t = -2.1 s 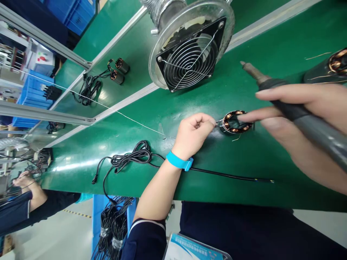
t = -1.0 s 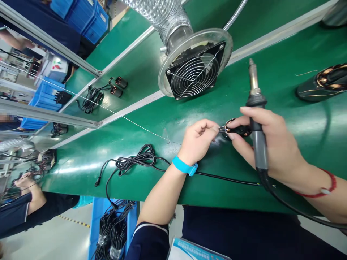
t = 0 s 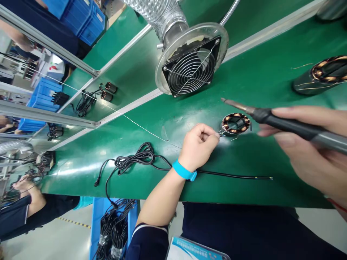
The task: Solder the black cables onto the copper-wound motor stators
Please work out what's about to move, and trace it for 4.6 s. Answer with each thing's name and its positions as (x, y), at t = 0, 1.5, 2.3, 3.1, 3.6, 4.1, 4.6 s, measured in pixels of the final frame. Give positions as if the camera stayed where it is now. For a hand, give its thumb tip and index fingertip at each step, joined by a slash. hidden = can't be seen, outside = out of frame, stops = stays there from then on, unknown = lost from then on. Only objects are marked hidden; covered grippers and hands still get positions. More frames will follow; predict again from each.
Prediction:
soldering iron: (290, 126) (294, 139) (261, 139) (253, 135) (295, 148) (293, 161) (294, 162)
thin silver solder wire: (122, 115) (124, 120) (129, 111) (125, 116) (129, 113) (131, 115) (132, 118)
left hand: (218, 135)/(214, 138) (221, 134)/(214, 136) (230, 131)/(223, 137) (213, 132)/(216, 136) (217, 134)/(218, 137) stops
right hand: (267, 132)/(263, 114) (261, 140)/(255, 113) (231, 132)/(227, 112) (232, 128)/(222, 114) (263, 142)/(259, 126) (279, 167)/(266, 157) (276, 173)/(272, 150)

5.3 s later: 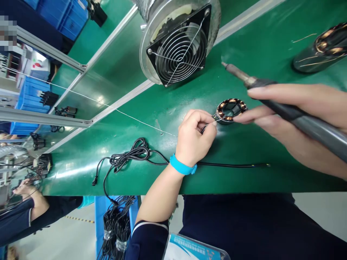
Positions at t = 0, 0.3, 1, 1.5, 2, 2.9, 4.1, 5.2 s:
soldering iron: (293, 113) (259, 116) (249, 119) (257, 117) (247, 111) (252, 115) (257, 114) (259, 116)
copper-wound motor stator: (231, 111) (229, 111) (230, 120) (234, 121) (230, 124) (233, 125) (232, 126) (164, 99)
thin silver solder wire: (115, 109) (113, 108) (106, 119) (93, 103) stops
left hand: (212, 122)/(213, 126) (213, 122)/(212, 126) (225, 121)/(204, 126) (217, 115)/(214, 123) (224, 115)/(213, 125) (212, 115)/(214, 122) (227, 104)/(217, 123) (158, 100)/(162, 97)
right hand: (251, 117)/(239, 94) (229, 113)/(220, 94) (225, 123)/(215, 102) (230, 117)/(217, 97) (222, 113)/(212, 99) (224, 111)/(217, 95) (231, 112)/(221, 91) (226, 113)/(216, 99)

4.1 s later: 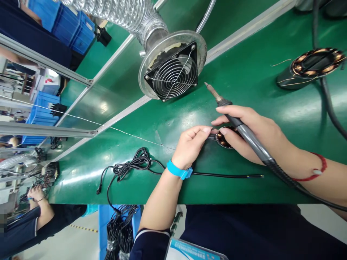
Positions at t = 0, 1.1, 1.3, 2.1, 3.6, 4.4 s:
soldering iron: (244, 131) (243, 135) (240, 136) (341, 74) (233, 137) (237, 136)
copper-wound motor stator: (225, 139) (163, 113) stops
copper-wound motor stator: (310, 69) (310, 69) (310, 69) (302, 71) (216, 132) (218, 129)
left hand: (218, 121)/(210, 136) (157, 116)/(160, 113) (205, 130)/(197, 120) (217, 139)/(214, 141) (214, 139)/(205, 143) (219, 138)/(215, 148)
right hand: (222, 127)/(212, 110) (217, 129)/(206, 119) (214, 133)/(207, 118) (300, 78)/(296, 58) (215, 137)/(207, 126) (218, 135)/(209, 123)

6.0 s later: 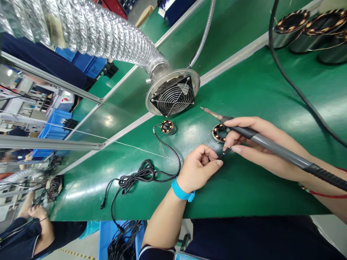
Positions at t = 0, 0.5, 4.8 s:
soldering iron: (263, 142) (256, 147) (247, 144)
black power cable: (221, 156) (221, 160) (194, 138)
left hand: (234, 159)/(214, 160) (226, 149)/(218, 170) (195, 132)/(195, 135)
right hand: (229, 145)/(223, 127) (224, 149)/(218, 132) (229, 141)/(234, 140)

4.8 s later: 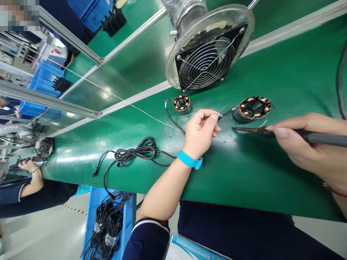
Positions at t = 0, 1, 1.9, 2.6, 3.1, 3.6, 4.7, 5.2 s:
soldering iron: (293, 135) (314, 108) (284, 124) (288, 129) (321, 128) (313, 166) (294, 141) (273, 142)
copper-wound motor stator: (253, 110) (251, 109) (249, 122) (248, 121) (251, 123) (251, 123) (249, 123) (242, 123)
black power cable: (220, 118) (220, 120) (231, 127) (217, 135) stops
thin silver solder wire: (125, 102) (122, 102) (125, 96) (126, 97) (130, 97) (137, 103) (135, 102) (132, 102)
left hand: (218, 113)/(218, 116) (221, 110)/(216, 116) (236, 122)/(227, 128) (229, 130)/(226, 134) (225, 134)/(224, 137) (225, 132)/(226, 137) (226, 132)/(227, 135) (228, 130)/(230, 137)
right hand: (275, 127)/(266, 130) (272, 110)/(272, 87) (240, 121)/(239, 100) (241, 123)/(246, 100) (282, 129)/(283, 113) (290, 167)/(286, 162) (259, 133)/(253, 109) (244, 132)/(239, 114)

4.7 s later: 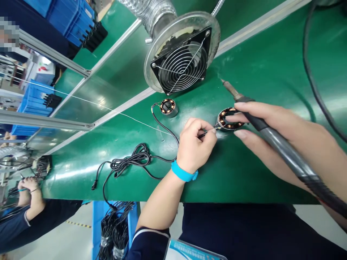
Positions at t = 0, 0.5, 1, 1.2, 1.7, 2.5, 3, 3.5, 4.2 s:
soldering iron: (268, 135) (252, 138) (254, 134) (253, 137) (252, 135) (286, 167) (285, 164) (269, 147) (250, 129)
black power cable: (202, 135) (202, 136) (205, 141) (203, 139) (201, 137) (203, 137) (203, 137) (203, 138) (208, 133)
thin silver solder wire: (118, 113) (115, 114) (115, 104) (119, 103) (120, 110) (122, 115) (121, 116) (121, 116) (115, 114)
right hand: (238, 130)/(229, 107) (226, 130)/(218, 113) (226, 129)/(219, 111) (230, 131)/(219, 118) (228, 127)/(219, 112) (270, 170)/(263, 162) (267, 166)/(262, 167) unknown

